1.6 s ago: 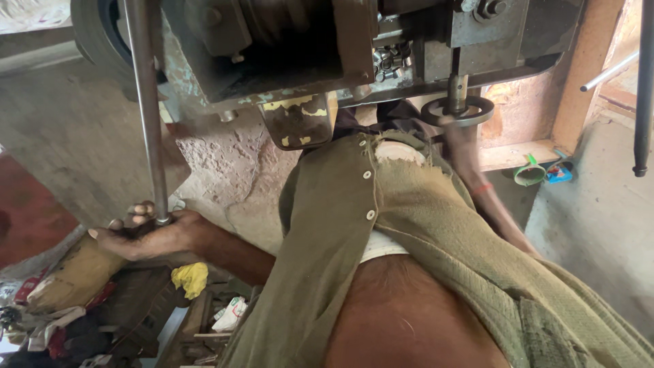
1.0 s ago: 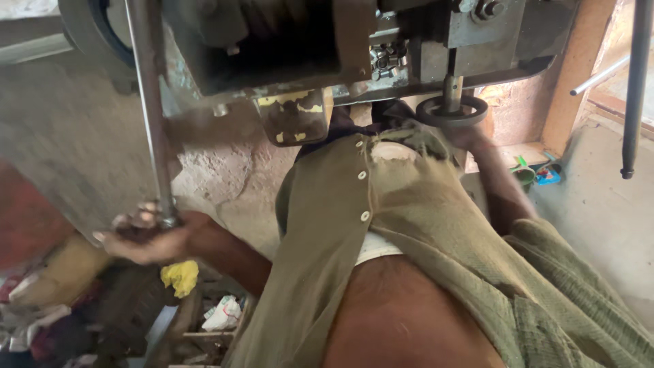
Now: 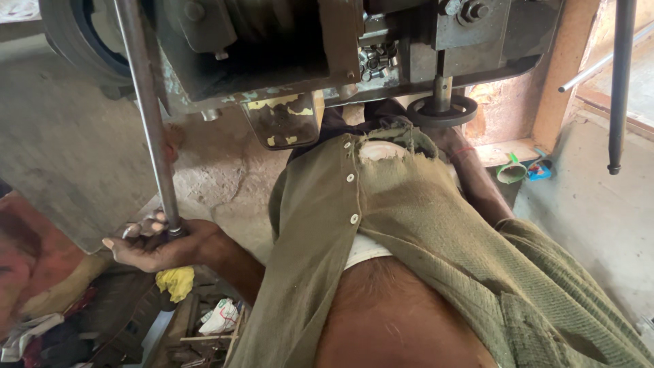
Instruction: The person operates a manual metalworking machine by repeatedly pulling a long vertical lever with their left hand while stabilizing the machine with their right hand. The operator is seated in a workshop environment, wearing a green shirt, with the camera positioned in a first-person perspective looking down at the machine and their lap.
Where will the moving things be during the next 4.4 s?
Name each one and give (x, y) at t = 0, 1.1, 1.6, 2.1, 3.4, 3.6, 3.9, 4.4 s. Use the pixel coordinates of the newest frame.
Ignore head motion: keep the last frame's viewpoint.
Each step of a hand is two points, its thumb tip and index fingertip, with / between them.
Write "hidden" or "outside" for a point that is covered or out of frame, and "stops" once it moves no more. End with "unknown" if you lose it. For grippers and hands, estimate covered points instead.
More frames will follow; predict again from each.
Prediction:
long steel lever: (151, 112) (142, 113) (122, 106) (124, 108) (121, 112) (134, 115) (142, 112) (145, 114)
left hand: (108, 250)/(129, 234) (100, 253)/(98, 238) (73, 254)/(72, 238) (66, 254)/(85, 237) (71, 257)/(76, 238) (90, 257)/(102, 240) (99, 254)/(122, 238) (102, 253)/(119, 237)
right hand: (416, 118)/(416, 116) (411, 119)/(415, 118) (435, 117)/(430, 112) (499, 102)/(454, 101) (432, 135)/(426, 125) (432, 118)/(431, 109) (411, 118)/(412, 114) (410, 117)/(413, 115)

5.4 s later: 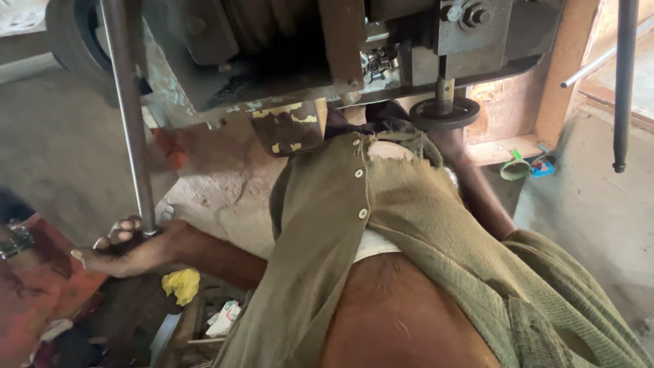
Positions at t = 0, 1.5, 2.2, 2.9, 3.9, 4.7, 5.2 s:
left hand: (82, 261)/(100, 245) (81, 254)/(89, 238) (79, 255)/(87, 238) (81, 257)/(94, 240) (79, 252)/(94, 238) (75, 255)/(96, 240) (79, 254)/(102, 239)
right hand: (429, 125)/(428, 114) (457, 123)/(447, 120) (443, 133)/(436, 142) (510, 99)/(460, 104) (447, 133)/(437, 135) (439, 122)/(436, 108) (510, 98)/(462, 104)

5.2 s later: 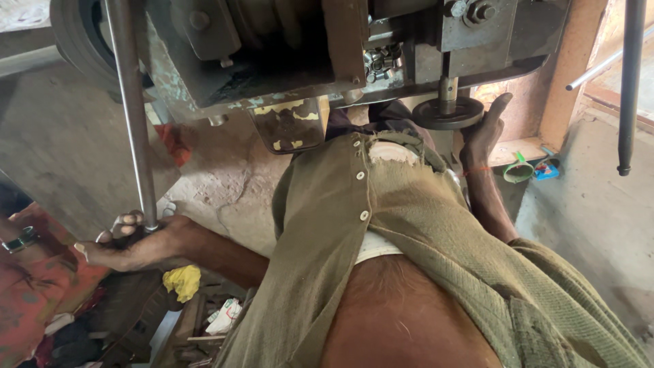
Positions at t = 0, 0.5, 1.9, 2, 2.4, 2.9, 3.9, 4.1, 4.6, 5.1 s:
left hand: (80, 253)/(102, 238) (80, 254)/(97, 239) (79, 253)/(86, 237) (81, 254)/(85, 237) (80, 251)/(100, 235) (82, 249)/(95, 233) (78, 250)/(98, 235) (75, 250)/(98, 236) (78, 250)/(105, 234) (86, 251)/(94, 235)
right hand: (511, 98)/(463, 103) (480, 111)/(452, 123) (430, 123)/(428, 117) (466, 117)/(448, 114) (510, 97)/(462, 100) (421, 114)/(413, 123) (460, 125)/(451, 118) (434, 120)/(426, 113) (512, 94)/(464, 100) (444, 117)/(428, 126)

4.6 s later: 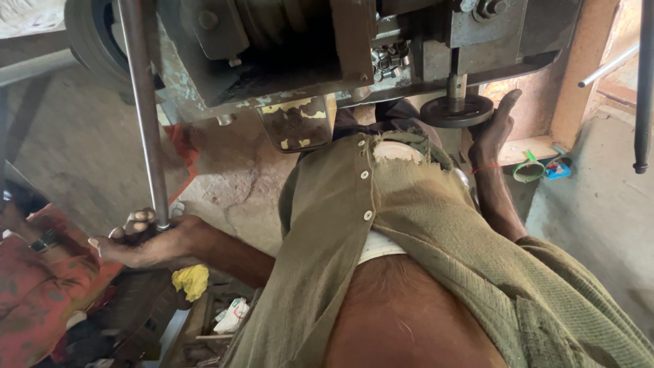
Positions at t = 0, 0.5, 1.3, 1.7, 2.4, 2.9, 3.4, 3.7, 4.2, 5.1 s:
right hand: (522, 95)/(472, 100) (452, 118)/(436, 127) (428, 128)/(427, 114) (440, 119)/(440, 107) (522, 92)/(469, 98) (434, 120)/(432, 109) (443, 117)/(438, 111) (441, 131)/(440, 118) (487, 117)/(461, 115) (438, 116)/(424, 107)

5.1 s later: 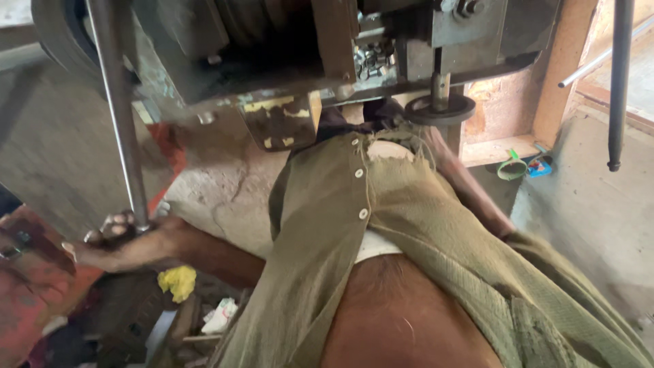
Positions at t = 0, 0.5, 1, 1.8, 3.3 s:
right hand: (425, 114)/(412, 105) (424, 118)/(424, 104) (454, 117)/(448, 109) (504, 92)/(454, 99) (440, 117)/(438, 103)

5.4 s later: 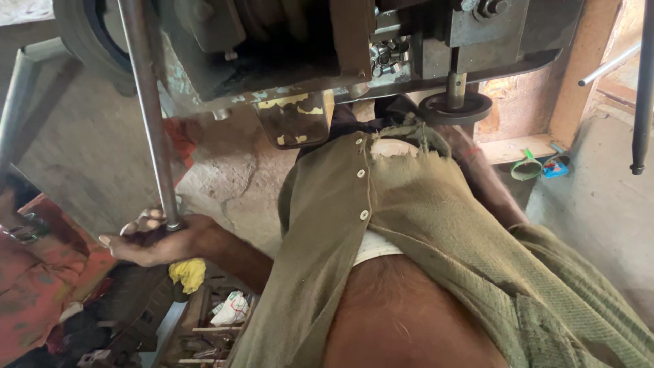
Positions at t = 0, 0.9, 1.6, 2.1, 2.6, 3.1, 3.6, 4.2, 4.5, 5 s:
long steel lever: (151, 108) (141, 105) stops
left hand: (106, 249)/(119, 231) (92, 247)/(106, 232) (86, 247)/(109, 233) (91, 246)/(95, 230) (93, 246)/(102, 231) (81, 244)/(107, 231) (88, 245)/(104, 230) (90, 246)/(102, 227) (94, 250)/(99, 232) (81, 245)/(107, 229)
right hand: (446, 99)/(425, 95) (514, 100)/(472, 104) (503, 100)/(467, 101) (464, 128)/(455, 122) (433, 117)/(427, 112) (451, 117)/(440, 116) (520, 93)/(470, 99) (448, 113)/(449, 101) (427, 126)/(417, 124) (451, 129)/(441, 120)

